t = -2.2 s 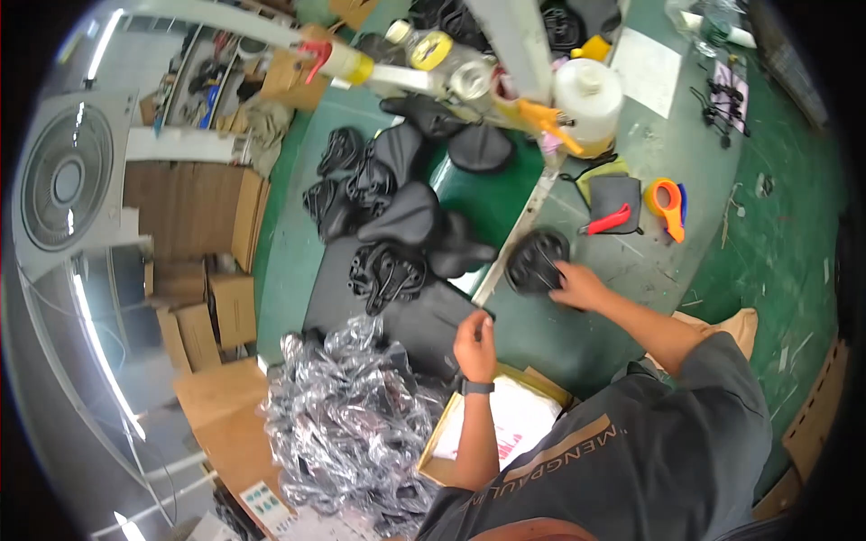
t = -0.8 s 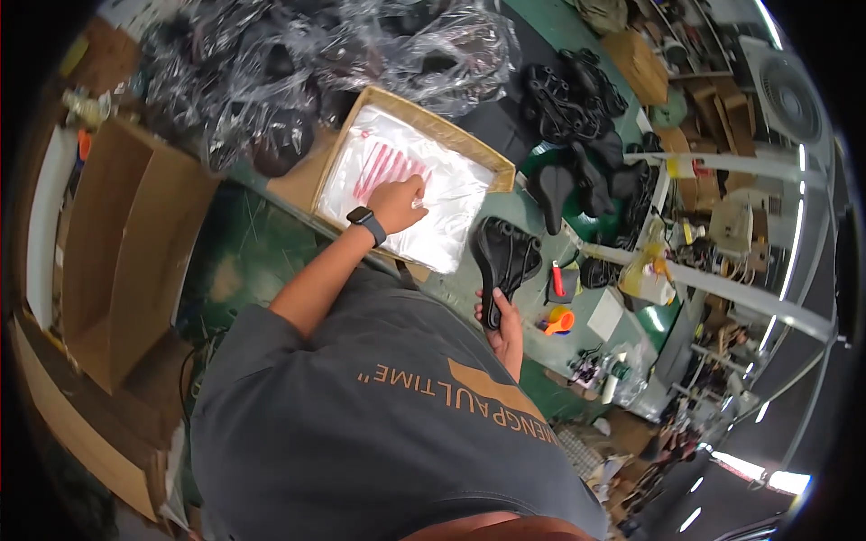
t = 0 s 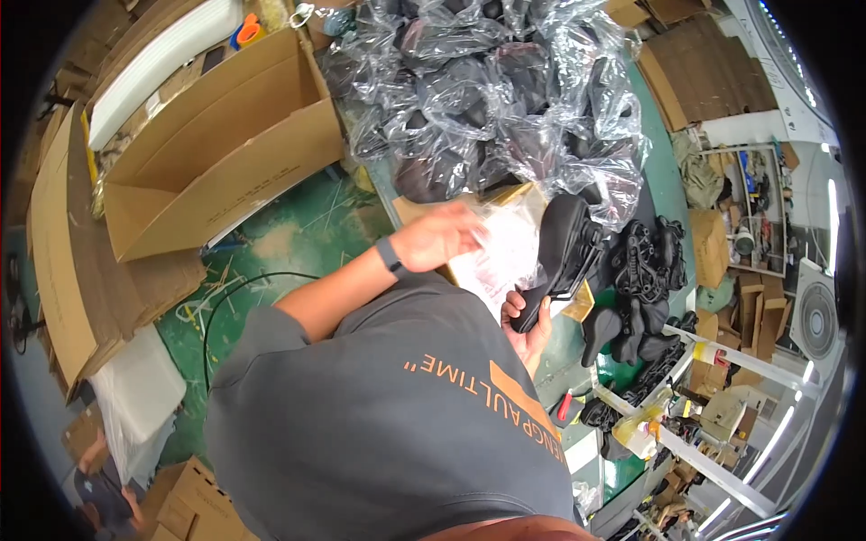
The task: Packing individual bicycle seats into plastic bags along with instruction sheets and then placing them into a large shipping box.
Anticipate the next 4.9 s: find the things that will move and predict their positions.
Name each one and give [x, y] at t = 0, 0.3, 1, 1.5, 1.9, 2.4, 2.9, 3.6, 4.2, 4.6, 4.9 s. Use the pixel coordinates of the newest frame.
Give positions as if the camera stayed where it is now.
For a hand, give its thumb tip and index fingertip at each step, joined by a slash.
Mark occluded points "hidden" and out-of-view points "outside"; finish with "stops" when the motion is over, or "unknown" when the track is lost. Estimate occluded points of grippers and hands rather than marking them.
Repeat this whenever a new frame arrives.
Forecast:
black bicycle seat: [564, 253] [561, 260] [574, 248] [491, 230] [564, 163] [501, 127] hidden hidden hidden hidden hidden
clear plastic bag with red print: [498, 246] [486, 249] [484, 244] [486, 211] [556, 166] [497, 127] hidden hidden hidden hidden hidden
black bicycle seat: [601, 331] [601, 331] [601, 331] [601, 331] [601, 331] [601, 331] [601, 331] [603, 329] [582, 316] [585, 332] [565, 360]
black bicycle seat: hidden hidden hidden hidden hidden hidden hidden [616, 417] [614, 420] [612, 420] [593, 462]
black bicycle seat: hidden hidden hidden hidden hidden hidden hidden [608, 430] [608, 430] [608, 430] [586, 438]
left hand: [473, 225]/[478, 226] [485, 230]/[482, 236] [483, 212]/[490, 216] [499, 227]/[505, 226] [481, 248]/[496, 224] [455, 286]/[466, 258] [510, 139]/[493, 116] [572, 366]/[595, 350] [550, 334]/[576, 304] [563, 347]/[560, 327] [541, 369]/[537, 351]
right hand: [545, 297]/[533, 286] [516, 319]/[532, 290] [535, 310]/[517, 275] [485, 286]/[531, 249] [540, 203]/[571, 188] [497, 256]/[503, 243] [510, 382]/[520, 377] [569, 348]/[574, 343] [602, 417]/[625, 424] [599, 415]/[618, 416] [591, 451]/[605, 457]

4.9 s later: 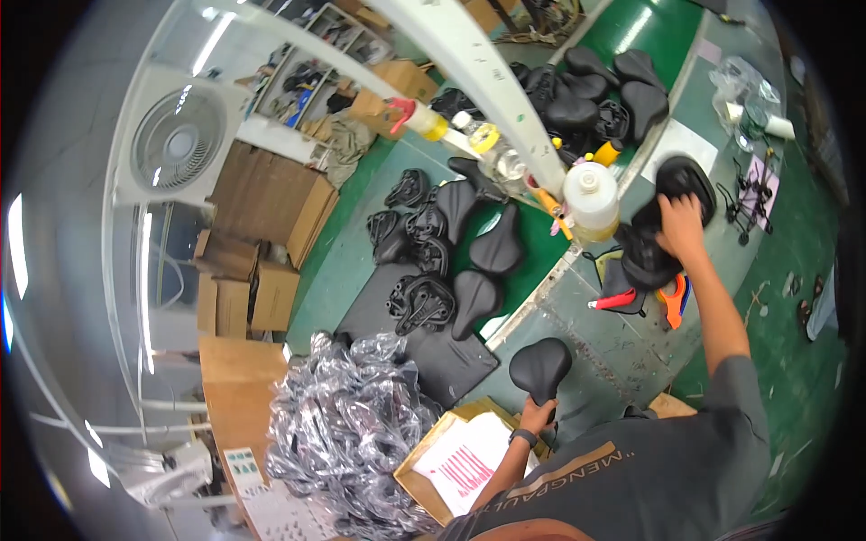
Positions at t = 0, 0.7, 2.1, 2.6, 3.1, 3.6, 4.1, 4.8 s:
black bicycle seat: [540, 369] [458, 460] [447, 490] [443, 520] [369, 508] [354, 486] hidden hidden
clear plastic bag with red print: [467, 463] [467, 463] [446, 491] [428, 522] [372, 507] [355, 486] hidden hidden
black bicycle seat: [683, 187] [567, 402] [567, 402] [567, 402] [567, 402] [566, 411] [554, 434] [523, 436]
black bicycle seat: [647, 253] [522, 344] stops
clear plastic bag with red print: hidden hidden hidden hidden hidden [422, 498] [467, 468] [460, 484]
left hand: [555, 398]/[544, 394] [481, 494]/[518, 464] [491, 485]/[496, 482] [428, 531]/[435, 527] [406, 516]/[402, 503] [389, 494]/[375, 492] [506, 435]/[502, 439] [473, 465]/[480, 460]
right hand: [664, 233]/[665, 196] [521, 446]/[501, 447] [480, 492]/[484, 482] [491, 518]/[465, 499] [447, 532]/[419, 510] [545, 410]/[537, 385] [554, 420]/[556, 387] [543, 462]/[543, 448]

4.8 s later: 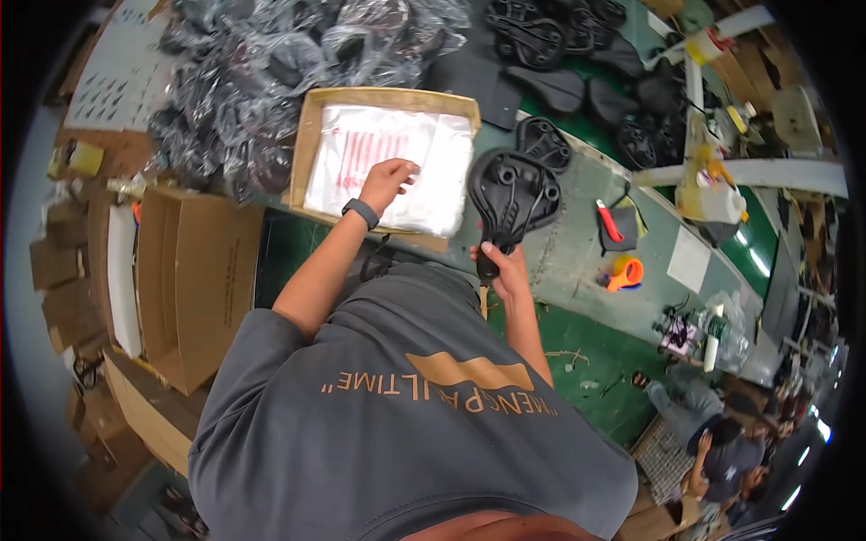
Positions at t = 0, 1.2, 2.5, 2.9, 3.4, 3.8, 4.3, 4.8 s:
black bicycle seat: [511, 200] [140, 237] [224, 320] [256, 321] [207, 313] [211, 322] stops
clear plastic bag with red print: [390, 168] [143, 237] [231, 326] [257, 322] [208, 311] [210, 322] stops
bicycle seat in clear bag: hidden hidden [192, 284] [223, 309] [207, 300] stops
bicycle seat in clear bag: hidden hidden hidden hidden hidden [173, 107] [147, 102] [155, 185]
bicycle seat in clear bag: hidden hidden hidden hidden hidden hidden [172, 10] [196, 4]
left hand: [411, 165]/[417, 169] [155, 269]/[150, 257] [220, 322]/[224, 325] [240, 327]/[249, 329] [194, 298]/[196, 296] [163, 187]/[165, 176] [157, 123]/[167, 119] [152, 209]/[162, 201]
right hand: [488, 239]/[490, 229] [195, 271]/[170, 247] [180, 264]/[179, 263] [211, 307]/[211, 306] [150, 239]/[149, 234] [184, 90]/[178, 70] [161, 114]/[162, 93] [203, 16]/outside

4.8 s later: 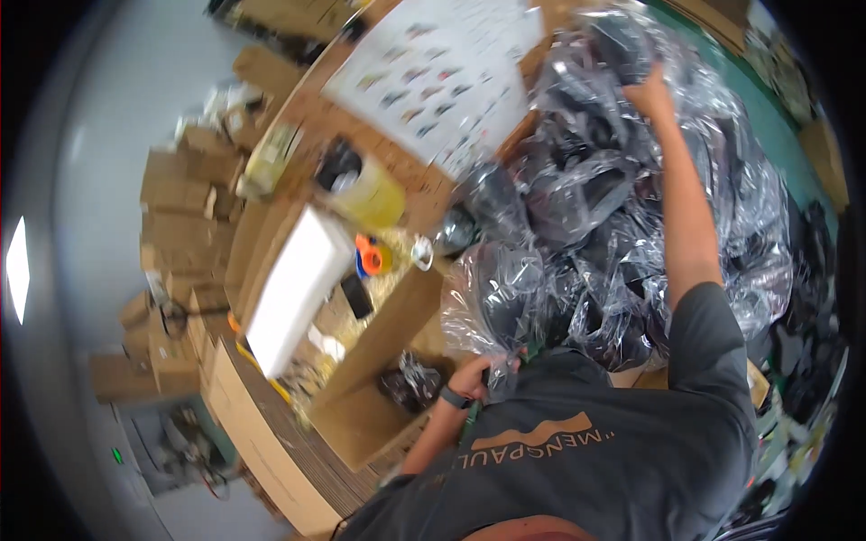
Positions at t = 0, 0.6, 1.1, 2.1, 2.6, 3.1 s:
bicycle seat in clear bag: [498, 304] [445, 351] [448, 354] [430, 354] stops
bicycle seat in clear bag: [616, 51] [431, 352] [457, 341] stops
left hand: [499, 353]/[512, 341] [454, 368]/[451, 368] [457, 359]/[443, 357] [545, 359]/[546, 319] [445, 415]/[424, 378] [374, 527]/[374, 525]
right hand: [627, 85]/[659, 64] [462, 354]/[440, 329] [443, 328]/[448, 322] [612, 130]/[626, 100] [618, 175]/[638, 146] [543, 232]/[549, 187]

